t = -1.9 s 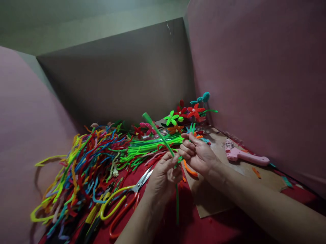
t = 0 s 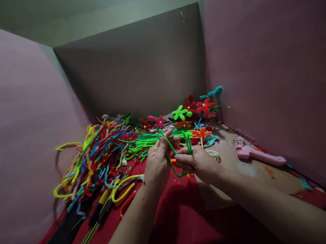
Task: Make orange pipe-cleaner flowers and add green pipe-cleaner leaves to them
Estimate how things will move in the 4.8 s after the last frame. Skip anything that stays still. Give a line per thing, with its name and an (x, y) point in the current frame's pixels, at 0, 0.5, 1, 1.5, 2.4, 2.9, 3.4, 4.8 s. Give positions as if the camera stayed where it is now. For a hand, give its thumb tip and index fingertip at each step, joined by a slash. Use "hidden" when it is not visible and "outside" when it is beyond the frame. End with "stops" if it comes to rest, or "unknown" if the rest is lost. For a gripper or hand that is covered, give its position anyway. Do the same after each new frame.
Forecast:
bunch of green pipe cleaners: (178, 169) (176, 151) (167, 157) (145, 181) (168, 193) (172, 176) (178, 168) (161, 138)
left hand: (167, 137)/(172, 132) (140, 136)/(149, 139) (117, 149)/(116, 161) (31, 159)/(33, 182) (92, 135)/(86, 159) (111, 124)/(131, 126) (181, 164)/(180, 160) (166, 131)/(163, 138)
right hand: (174, 157)/(182, 162) (197, 122)/(191, 128) (210, 126)/(207, 143) (217, 148)/(221, 159) (174, 202)/(179, 202) (175, 174)/(185, 177) (180, 167)/(182, 168) (192, 182)/(201, 190)

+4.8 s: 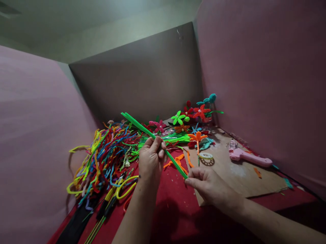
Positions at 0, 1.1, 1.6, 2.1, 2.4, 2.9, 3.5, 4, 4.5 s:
bunch of green pipe cleaners: (158, 142) (175, 147) (176, 150) (178, 153) (179, 156) (174, 159) (171, 152) stops
left hand: (162, 136)/(160, 142) (173, 143)/(170, 151) (173, 145)/(171, 153) (172, 151)/(179, 151) (171, 155)/(178, 157) (175, 161)/(171, 165) (168, 152)/(168, 153) (171, 153)/(168, 160) (168, 152)/(166, 156)
right hand: (185, 180)/(193, 187) (176, 149)/(176, 150) (177, 153)/(177, 152) (180, 156)/(181, 155) (181, 159)/(181, 158) (179, 160)/(177, 166) (173, 154)/(175, 156) (173, 157)/(173, 162) (171, 157)/(171, 158)

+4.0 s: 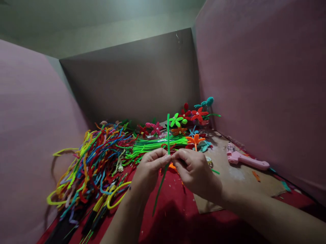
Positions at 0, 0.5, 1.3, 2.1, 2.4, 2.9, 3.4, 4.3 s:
bunch of green pipe cleaners: (170, 158) (168, 157) (164, 157) (170, 169) (170, 171) (175, 177) (177, 175) (186, 180)
left hand: (170, 157)/(167, 164) (167, 155)/(165, 159) (159, 154)/(156, 160) (164, 159)/(161, 166) (165, 158)/(162, 165) (167, 155)/(165, 159) (167, 153)/(165, 158) (170, 153)/(167, 160)
right hand: (173, 160)/(172, 167) (170, 160)/(170, 162) (172, 168)/(173, 170) (169, 156)/(169, 160) (167, 163)/(167, 168) (166, 163)/(168, 166) (166, 160)/(166, 166) (171, 168)/(169, 173)

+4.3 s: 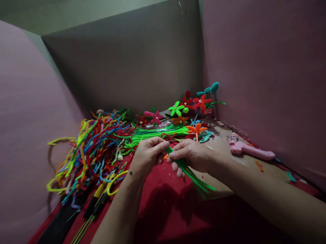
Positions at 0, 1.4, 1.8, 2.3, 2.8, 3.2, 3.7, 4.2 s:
bunch of green pipe cleaners: (186, 169) (177, 158) (175, 158) (173, 157) (169, 155) (174, 151) (172, 150) (168, 148)
left hand: (170, 142)/(167, 150) (170, 142)/(172, 144) (169, 141)/(167, 149) (158, 138)/(156, 140) (157, 137)/(154, 142) (172, 146)/(174, 147) (175, 145)/(169, 157) (169, 142)/(163, 152)
right hand: (170, 157)/(169, 162) (173, 158)/(173, 163) (171, 159)/(172, 165) (173, 162)/(174, 168) (171, 161)/(173, 168) (174, 157)/(174, 162) (173, 156)/(173, 163) (174, 155)/(174, 160)

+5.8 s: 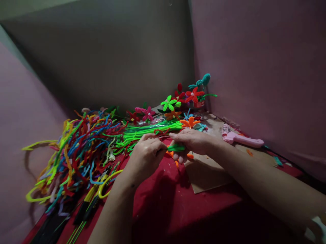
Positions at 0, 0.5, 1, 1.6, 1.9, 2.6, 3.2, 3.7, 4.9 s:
bunch of green pipe cleaners: (170, 148) (167, 148) (156, 147) (169, 151) (172, 149) (165, 143) (166, 144) (168, 141) (171, 147)
left hand: (165, 148)/(167, 154) (166, 147)/(168, 152) (142, 132)/(144, 131) (168, 152)/(167, 160) (170, 152)/(168, 161) (166, 148)/(165, 155) (168, 148)/(166, 155) (166, 146)/(165, 155) (171, 152)/(172, 159)
right hand: (170, 137)/(173, 156) (169, 150)/(171, 154) (170, 148)/(174, 151) (172, 154)/(176, 158) (175, 153)/(178, 156) (175, 136)/(173, 141) (170, 144)/(173, 147) (177, 137)/(175, 137) (171, 147)/(174, 150)

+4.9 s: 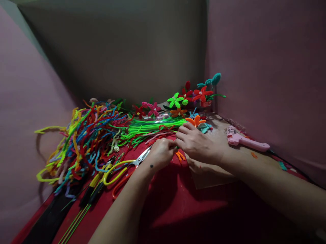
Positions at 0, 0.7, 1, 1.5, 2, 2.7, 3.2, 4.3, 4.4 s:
bunch of green pipe cleaners: (176, 143) (177, 133) (178, 137) (186, 146) (188, 142) (184, 147) (184, 152) (164, 131) (164, 131)
left hand: (175, 148)/(176, 155) (173, 137)/(175, 140) (175, 143)/(176, 146) (177, 146)/(182, 152) (180, 145)/(185, 149) (176, 147)/(181, 153) (180, 150)/(182, 153) (171, 133)/(170, 136) (170, 131)/(167, 140)
right hand: (177, 143)/(179, 146) (177, 138)/(178, 140) (180, 141)/(179, 146) (185, 145)/(188, 147) (183, 145)/(191, 145) (183, 149)/(186, 149) (186, 154)/(191, 158) (170, 141)/(174, 145) (171, 141)/(175, 145)

